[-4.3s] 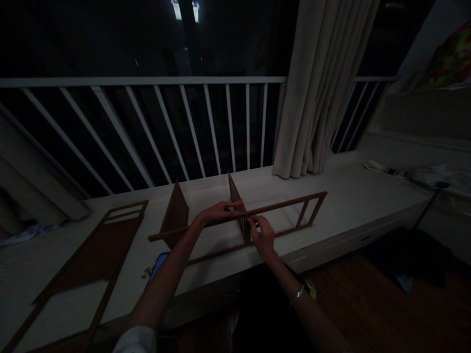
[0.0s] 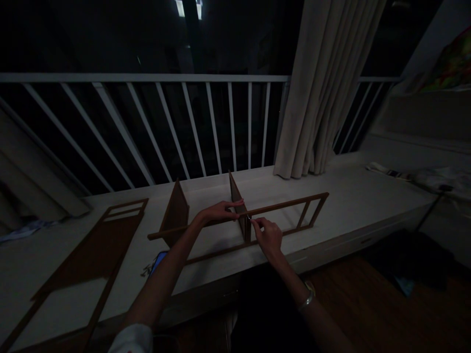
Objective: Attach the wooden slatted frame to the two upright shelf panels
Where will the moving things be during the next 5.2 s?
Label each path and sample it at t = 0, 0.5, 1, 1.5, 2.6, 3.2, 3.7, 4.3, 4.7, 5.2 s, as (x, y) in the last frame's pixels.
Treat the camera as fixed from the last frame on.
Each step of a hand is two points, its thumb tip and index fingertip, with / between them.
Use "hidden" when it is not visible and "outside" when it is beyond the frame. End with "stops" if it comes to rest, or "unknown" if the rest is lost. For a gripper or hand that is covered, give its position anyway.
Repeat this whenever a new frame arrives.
small metal hex key: (251, 220) (251, 219) (251, 220) (249, 220) (245, 219) (243, 215) (244, 214) (248, 216) (242, 229) (258, 254)
left hand: (239, 217)/(246, 203) (239, 217)/(245, 203) (248, 193)/(247, 193) (245, 201)/(247, 189) (245, 200)/(247, 193) (245, 200)/(248, 194) (245, 199)/(247, 196) stops
right hand: (255, 222)/(256, 223) (256, 222)/(254, 222) (256, 223)/(254, 222) (253, 223)/(252, 222) (246, 222)/(248, 215) (244, 218)/(247, 220) (246, 215)/(247, 219) (249, 218)/(246, 223) (243, 234)/(241, 239) (259, 260)/(255, 266)

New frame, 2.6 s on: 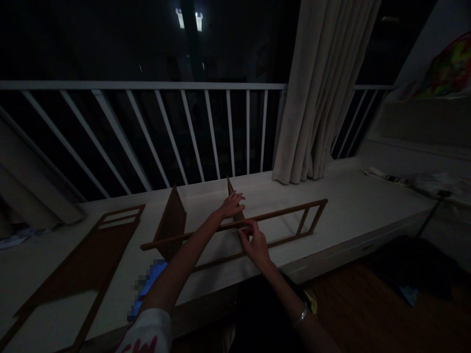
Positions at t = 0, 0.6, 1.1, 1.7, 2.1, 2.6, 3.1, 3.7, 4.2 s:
small metal hex key: (242, 228) (240, 224) (241, 223) (245, 226) (239, 239) (256, 265) (253, 269) (252, 273) (252, 276)
left hand: (243, 207)/(245, 200) (243, 207)/(245, 201) (243, 207)/(245, 203) (242, 207)/(244, 205) (242, 207)/(242, 205) (242, 207)/(243, 205) (243, 206)/(244, 205) (244, 206)/(246, 202) (244, 201)/(245, 191)
right hand: (243, 232)/(245, 224) (241, 228)/(244, 229) (243, 225)/(245, 228) (246, 228)/(243, 233) (240, 244)/(238, 250) (257, 273)/(252, 279) (257, 275)/(251, 279) (256, 281)/(251, 283) (258, 283)/(251, 284)

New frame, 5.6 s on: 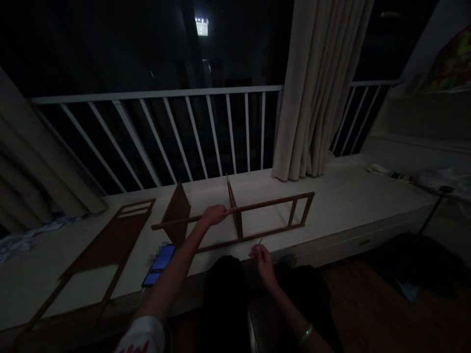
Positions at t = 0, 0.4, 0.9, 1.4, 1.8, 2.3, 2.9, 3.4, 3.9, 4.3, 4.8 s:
small metal hex key: (260, 242) (255, 220) (237, 210) (236, 208) (236, 208) (234, 207) (238, 206) (237, 204) stops
right hand: (260, 248)/(254, 250) (252, 224)/(249, 223) (238, 212)/(239, 212) (236, 210)/(237, 210) (238, 210)/(238, 210) (236, 209)/(236, 208) (235, 211)/(239, 211) (232, 206)/(236, 216) (234, 206)/(234, 218) (234, 211)/(235, 213) (234, 213)/(234, 214)

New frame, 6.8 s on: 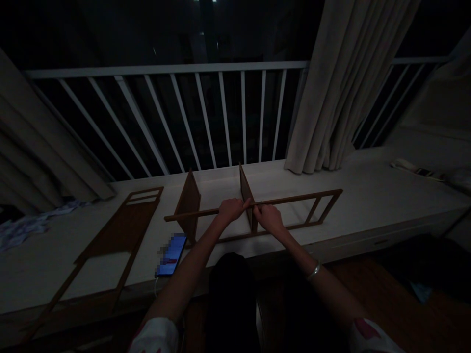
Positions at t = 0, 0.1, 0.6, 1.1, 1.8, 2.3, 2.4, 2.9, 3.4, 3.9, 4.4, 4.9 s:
wooden slatted frame with two shelf panels: (250, 205) (251, 205) (250, 206) (253, 206) (271, 219) stops
small metal hex key: (255, 205) (258, 204) (255, 205) (262, 236) (277, 257) (275, 254) stops
left hand: (250, 204)/(243, 205) (250, 204)/(243, 205) (252, 204)/(239, 209) (255, 206)/(240, 211) (275, 219)/(256, 222) (281, 221)/(261, 224) stops
right hand: (256, 207)/(260, 213) (256, 207)/(259, 214) (254, 209)/(257, 216) (263, 239)/(263, 243) (276, 256)/(274, 265) (275, 256)/(273, 260) stops

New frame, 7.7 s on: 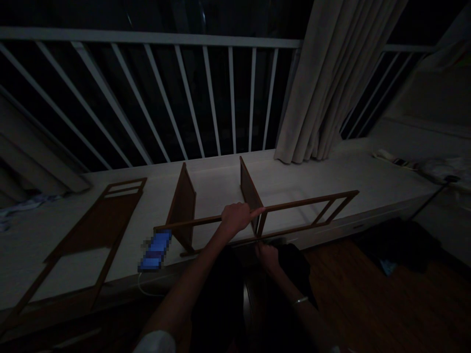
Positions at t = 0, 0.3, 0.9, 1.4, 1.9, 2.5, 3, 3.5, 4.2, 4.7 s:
left hand: (263, 210)/(245, 216) (263, 210)/(244, 216) (263, 212)/(244, 217) (263, 212)/(245, 217) (264, 217)/(245, 219) (265, 216)/(246, 218) (265, 213)/(248, 215) (260, 248)/(261, 247) (255, 240)/(258, 239) (254, 241)/(257, 239)

